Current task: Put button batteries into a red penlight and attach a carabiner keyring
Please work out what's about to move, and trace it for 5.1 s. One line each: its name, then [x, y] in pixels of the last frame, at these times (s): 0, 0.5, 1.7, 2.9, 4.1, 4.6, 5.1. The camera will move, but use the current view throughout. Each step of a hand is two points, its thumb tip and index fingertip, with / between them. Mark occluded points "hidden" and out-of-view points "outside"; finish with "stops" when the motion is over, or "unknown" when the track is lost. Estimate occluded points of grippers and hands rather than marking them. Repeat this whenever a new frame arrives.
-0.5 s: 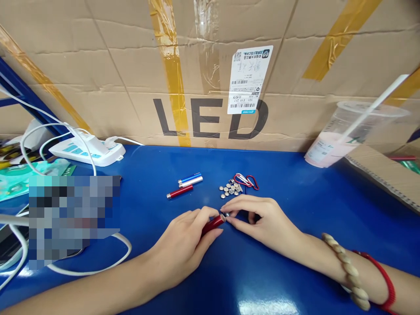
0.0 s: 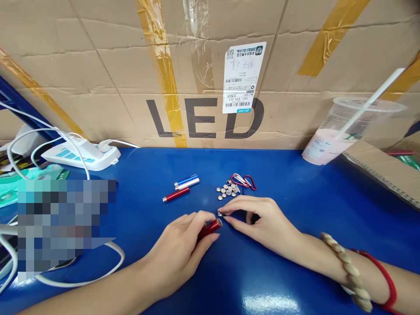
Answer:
red penlight body: [209, 228] [209, 228] [209, 229] [210, 229] [215, 229] [213, 226] [219, 237]
silver end cap with ring: [220, 214] [220, 215] [222, 217] [229, 209] [228, 228] [225, 229] [229, 239]
left hand: [214, 230]/[217, 227] [214, 230]/[218, 227] [214, 230]/[217, 228] [214, 232]/[218, 230] [216, 229]/[225, 227] [209, 225]/[225, 222] [217, 241]/[225, 239]
right hand: [228, 216]/[218, 214] [229, 218]/[219, 216] [228, 218]/[222, 217] [230, 213]/[224, 205] [227, 225]/[229, 228] [222, 234]/[226, 229] [221, 241]/[230, 241]

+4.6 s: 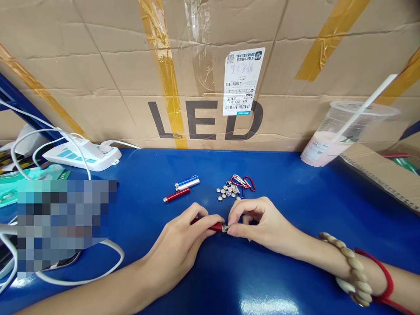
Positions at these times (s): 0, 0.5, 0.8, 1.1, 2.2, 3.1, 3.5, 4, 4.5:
red penlight body: [213, 226] [219, 237] [219, 240] [219, 237] [216, 230] [216, 234] [218, 234] [215, 232] [213, 232]
silver end cap with ring: [224, 228] [229, 238] [227, 240] [225, 236] [224, 229] [225, 232] [227, 233] [225, 231] [223, 231]
left hand: [208, 225]/[224, 222] [217, 241]/[225, 239] [216, 240]/[222, 240] [209, 235]/[229, 233] [212, 230]/[219, 230] [214, 235]/[226, 232] [215, 237]/[232, 225] [210, 235]/[228, 230] [210, 235]/[227, 229]
right hand: [221, 234]/[226, 230] [220, 241]/[229, 241] [221, 239]/[228, 249] [219, 236]/[230, 251] [216, 241]/[226, 239] [218, 243]/[229, 244] [219, 239]/[226, 249] [216, 234]/[226, 252] [217, 236]/[226, 248]

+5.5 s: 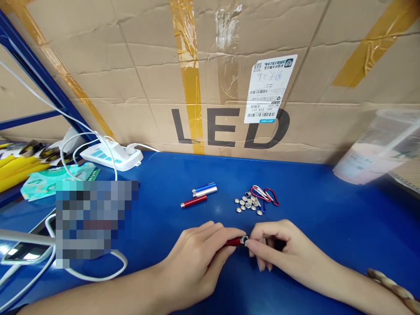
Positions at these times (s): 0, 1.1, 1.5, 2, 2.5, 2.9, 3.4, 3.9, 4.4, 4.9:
right hand: [240, 245]/[254, 260] [269, 189]/[296, 224] [259, 203]/[269, 220] [253, 220]/[259, 228] [253, 227]/[258, 228] [252, 223]/[248, 224] [249, 224]/[241, 218] [253, 211]/[243, 201] [252, 213]/[243, 203] [259, 207]/[258, 215]

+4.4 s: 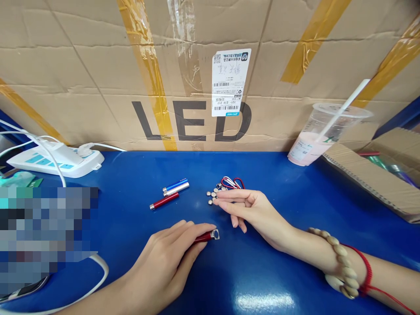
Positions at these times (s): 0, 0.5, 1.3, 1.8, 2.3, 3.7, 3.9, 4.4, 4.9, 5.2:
red penlight body: [204, 236] [204, 237] [204, 237] [204, 238] [202, 238] [208, 245] [209, 242] [206, 240] [203, 236] [203, 236]
silver end cap with ring: [215, 234] [215, 234] [215, 234] [215, 234] [214, 235] [215, 243] [215, 239] [216, 238] [213, 235] [213, 235]
left hand: [201, 240]/[217, 229] [201, 241]/[216, 230] [201, 240]/[217, 229] [202, 242]/[216, 231] [202, 242]/[215, 231] [202, 243]/[200, 261] [204, 241]/[203, 257] [204, 242]/[218, 232] stops
right hand: [218, 203]/[211, 195] [222, 198]/[223, 205] [221, 200]/[216, 201] [223, 200]/[218, 208] [215, 218]/[218, 229] [209, 244]/[219, 250] [208, 242]/[220, 247] [210, 243]/[223, 247] [210, 242]/[220, 247] [210, 238]/[219, 245]

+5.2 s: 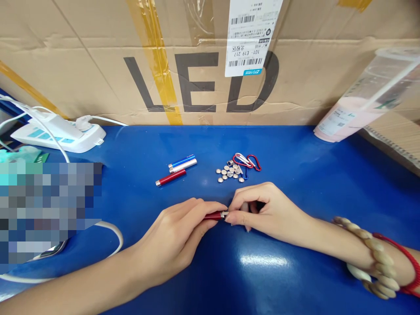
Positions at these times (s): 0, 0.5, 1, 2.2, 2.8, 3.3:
right hand: [221, 218]/[230, 224] [220, 223]/[227, 224] [221, 221]/[227, 217] [221, 219]/[222, 212] [220, 218]/[223, 212] [219, 211]/[217, 212]

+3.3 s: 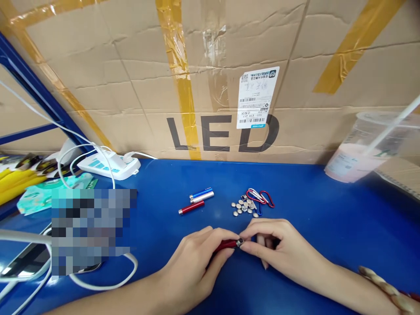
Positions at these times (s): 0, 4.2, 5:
left hand: [229, 248]/[242, 242] [234, 250]/[242, 248] [233, 252]/[243, 251]
right hand: [236, 244]/[234, 246] [235, 257]/[233, 245] [235, 253]/[235, 249]

